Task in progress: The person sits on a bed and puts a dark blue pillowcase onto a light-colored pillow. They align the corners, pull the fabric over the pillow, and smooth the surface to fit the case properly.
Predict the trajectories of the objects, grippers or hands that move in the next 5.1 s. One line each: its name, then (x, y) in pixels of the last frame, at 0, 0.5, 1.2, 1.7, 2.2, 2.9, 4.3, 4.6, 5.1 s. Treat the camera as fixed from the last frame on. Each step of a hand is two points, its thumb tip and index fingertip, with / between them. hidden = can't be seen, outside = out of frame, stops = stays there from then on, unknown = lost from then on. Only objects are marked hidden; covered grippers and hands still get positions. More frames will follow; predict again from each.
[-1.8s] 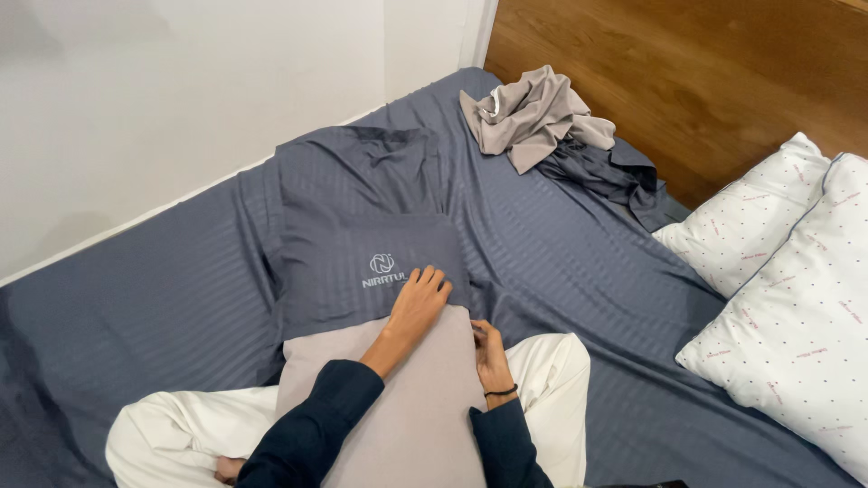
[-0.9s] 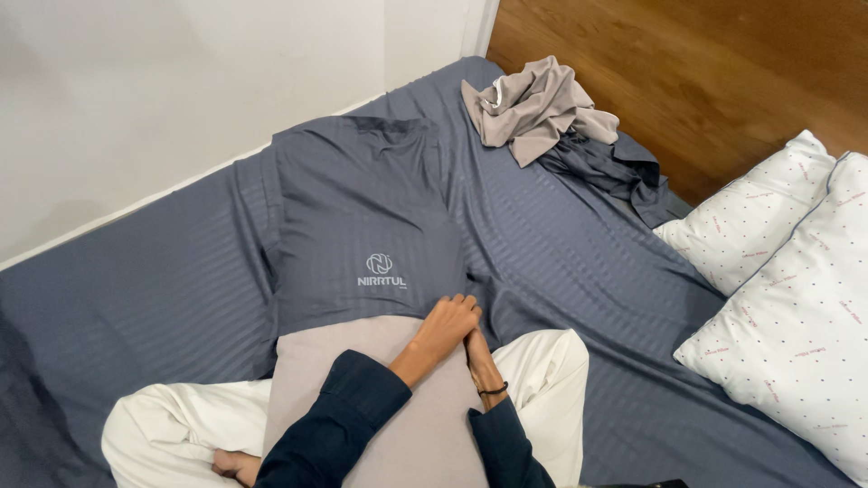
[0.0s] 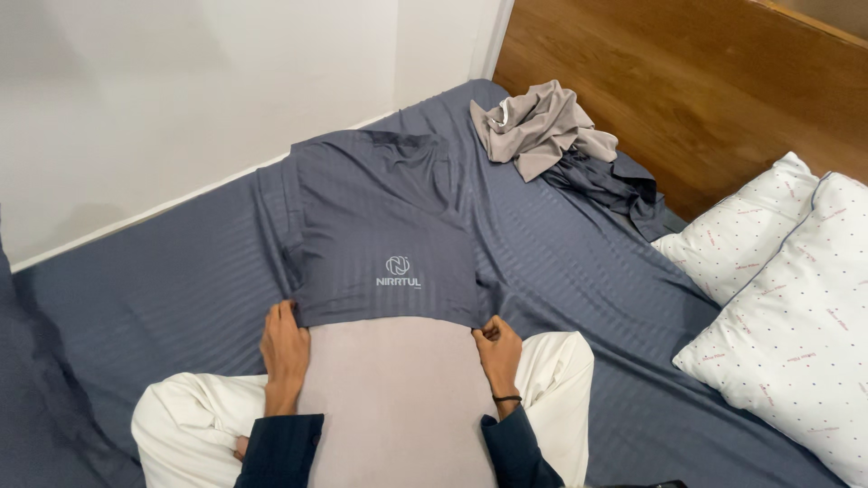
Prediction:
dark blue pillowcase with logo: (382, 230) (366, 241) (365, 237) (372, 236) (370, 240) (373, 243) (379, 251) stops
light beige pillow: (396, 388) (383, 400) (390, 389) (394, 394) (391, 397) (392, 393) (395, 401) stops
left hand: (294, 324)/(291, 302) (276, 362)/(279, 341) (341, 280)/(335, 277) (343, 287)/(339, 289) (309, 295)/(302, 297) (297, 312)/(299, 289) (284, 304)/(293, 304) (285, 306)/(282, 289) (292, 313)/(303, 302)
right hand: (476, 331)/(486, 337) (473, 331)/(472, 315) (409, 275)/(411, 260) (422, 278)/(424, 276) (444, 280)/(448, 280) (457, 282)/(453, 271) (467, 282)/(466, 283) (479, 282)/(469, 273) (469, 287)/(453, 285)

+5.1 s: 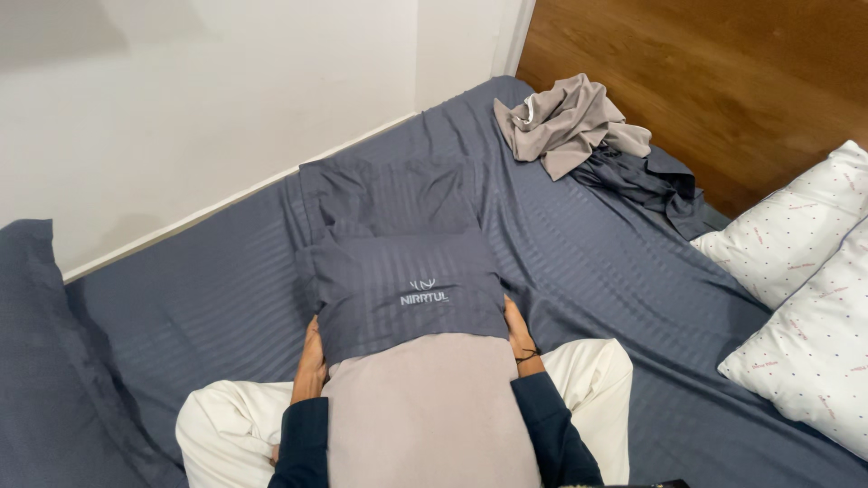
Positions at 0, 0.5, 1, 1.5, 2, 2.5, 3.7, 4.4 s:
left hand: (320, 316)/(330, 305) (322, 315)/(332, 308) (316, 317)/(319, 303) (300, 317)/(315, 310) (303, 311)/(312, 309) (370, 295)/(359, 281) (400, 287)/(394, 289) (370, 303)/(367, 303)
right hand: (495, 290)/(479, 287) (490, 297)/(476, 293) (491, 297)/(479, 291) (492, 296)/(481, 288) (494, 298)/(486, 288) (464, 289)/(468, 277) (467, 291)/(470, 288) (480, 295)/(482, 294)

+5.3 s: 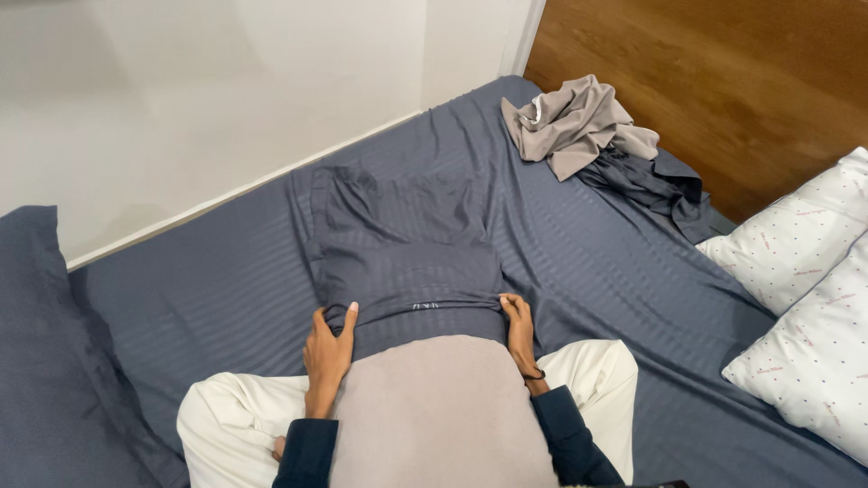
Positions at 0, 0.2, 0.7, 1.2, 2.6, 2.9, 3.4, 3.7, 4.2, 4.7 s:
dark blue pillowcase with logo: (410, 260) (410, 262) (419, 239) (413, 247) (416, 253) (415, 254) (417, 251) (414, 253) (416, 256) (406, 254)
light beige pillow: (434, 407) (433, 405) (428, 378) (437, 380) (448, 390) (459, 393) (462, 413) (462, 417) (445, 421) (441, 409)
left hand: (354, 309)/(325, 310) (359, 305)/(328, 311) (347, 293)/(314, 281) (348, 320)/(341, 311) (407, 328)/(418, 305) (493, 302)/(503, 286) (517, 336)/(516, 336) (514, 335)/(521, 327) (490, 357)/(493, 353) (438, 335)/(437, 319)
right hand: (503, 300)/(500, 299) (491, 298)/(497, 295) (494, 281)/(517, 253) (368, 375)/(361, 344) (519, 334)/(504, 333) (526, 336)/(509, 328) (520, 342)/(500, 341) (520, 340)/(503, 335) (517, 349)/(525, 325) (489, 337)/(489, 329)

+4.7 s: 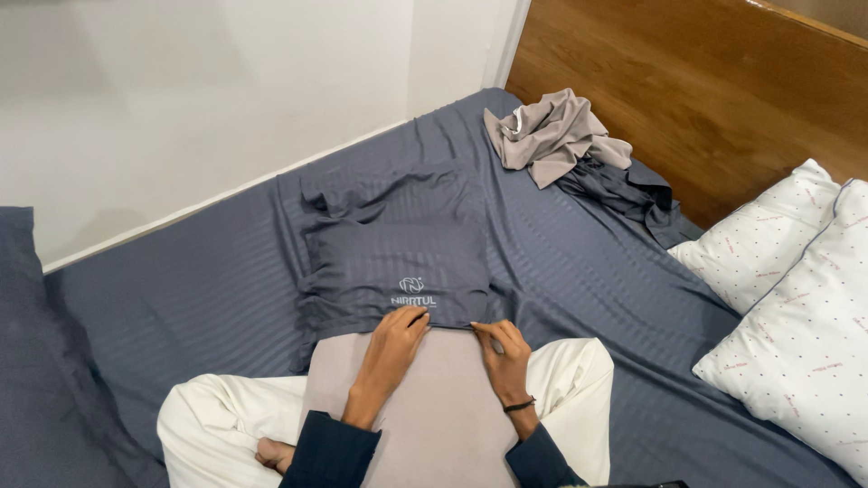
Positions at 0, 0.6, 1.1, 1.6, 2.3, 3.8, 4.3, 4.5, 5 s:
dark blue pillowcase with logo: (397, 251) (405, 253) (406, 253) (404, 253) (410, 250) (407, 255) (405, 256) (405, 257) (416, 252)
light beige pillow: (429, 401) (430, 405) (416, 386) (414, 384) (412, 381) (417, 412) (407, 425) (407, 422) (436, 402)
left hand: (427, 329)/(426, 314) (437, 347)/(437, 344) (540, 381)/(529, 369) (536, 400)/(504, 379) (518, 358)/(496, 360) (353, 331)/(353, 313) (335, 346)/(330, 331) (326, 337)/(319, 328) (323, 326)/(322, 323)
right hand: (475, 333)/(476, 324) (502, 329)/(498, 307) (497, 330)/(494, 313) (496, 325)/(495, 307) (512, 326)/(511, 319) (427, 354)/(431, 352) (374, 362)/(365, 342) (380, 367)/(367, 364) (326, 422)/(335, 371)

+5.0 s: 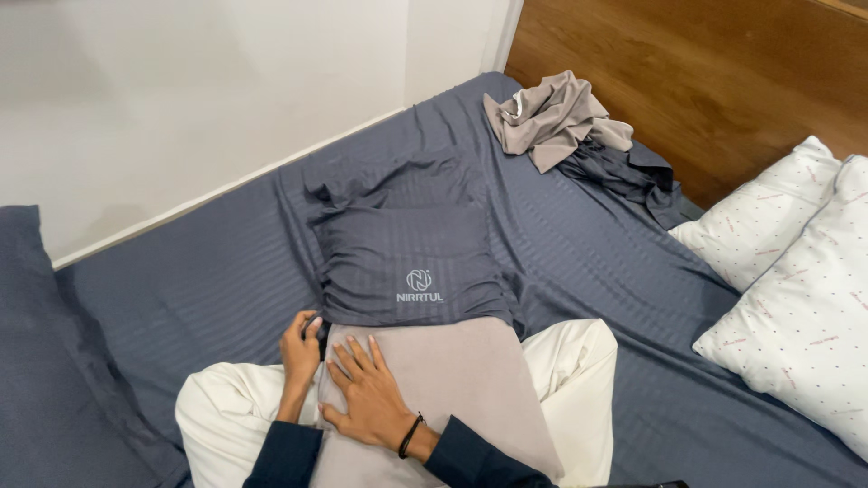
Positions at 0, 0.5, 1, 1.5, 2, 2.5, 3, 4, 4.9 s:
dark blue pillowcase with logo: (408, 241) (397, 250) (404, 250) (393, 255) (402, 254) (402, 251) (401, 250) (411, 103) (401, 172)
light beige pillow: (431, 388) (425, 398) (445, 396) (436, 409) (439, 414) (433, 408) (422, 400) (422, 264) (415, 269)
left hand: (316, 317)/(315, 314) (308, 368)/(311, 331) (341, 358)/(345, 344) (485, 325)/(492, 314) (513, 345)/(510, 340) (509, 372)/(487, 357) (377, 313)/(351, 294) (361, 190)/(337, 184) (330, 271)/(333, 270)
right hand: (323, 410)/(331, 360) (319, 415)/(328, 366) (337, 417)/(347, 374) (497, 323)/(498, 303) (502, 329)/(502, 314) (512, 331)/(506, 312) (505, 341)/(501, 325) (495, 194)/(503, 185) (374, 326)/(341, 284)

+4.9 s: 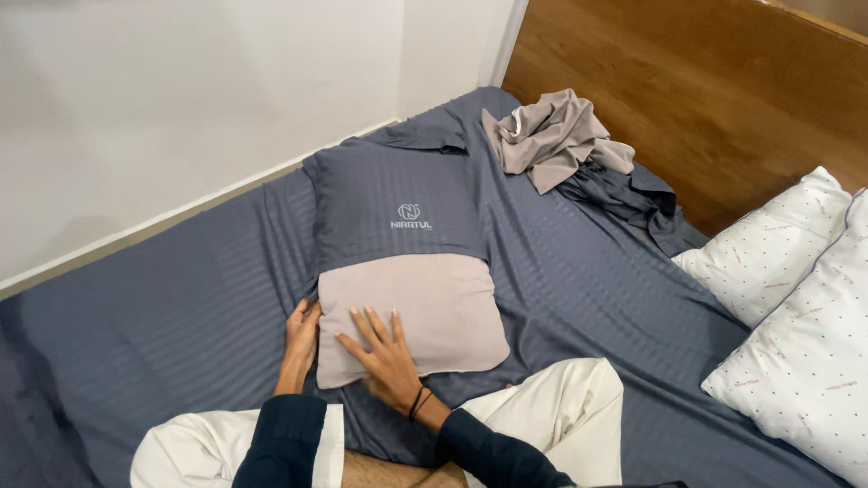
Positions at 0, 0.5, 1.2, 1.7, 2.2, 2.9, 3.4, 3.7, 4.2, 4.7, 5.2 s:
dark blue pillowcase with logo: (399, 195) (395, 188) (384, 202) (387, 201) (390, 198) (393, 207) (403, 205) (398, 206) (403, 208) (404, 221) (413, 215)
light beige pillow: (415, 309) (411, 282) (413, 315) (416, 317) (425, 315) (431, 322) (427, 322) (400, 310) (394, 310) (387, 336) (394, 329)
left hand: (322, 303)/(324, 302) (312, 291)/(314, 297) (306, 320)/(310, 332) (308, 322)/(300, 311) (335, 294)/(339, 287) (338, 311)/(342, 298) (418, 281)/(426, 251) (465, 264)/(472, 252) (475, 272)/(477, 273) (479, 306)/(486, 300) (448, 297)/(455, 281)
right hand: (369, 372)/(332, 329) (374, 326)/(358, 288) (357, 357)/(332, 298) (334, 338)/(334, 293) (334, 337)/(342, 291) (369, 347)/(379, 298) (460, 303)/(472, 281) (490, 293)/(482, 290) (466, 302)/(464, 287) (465, 312)/(456, 305) (475, 298)/(485, 276)

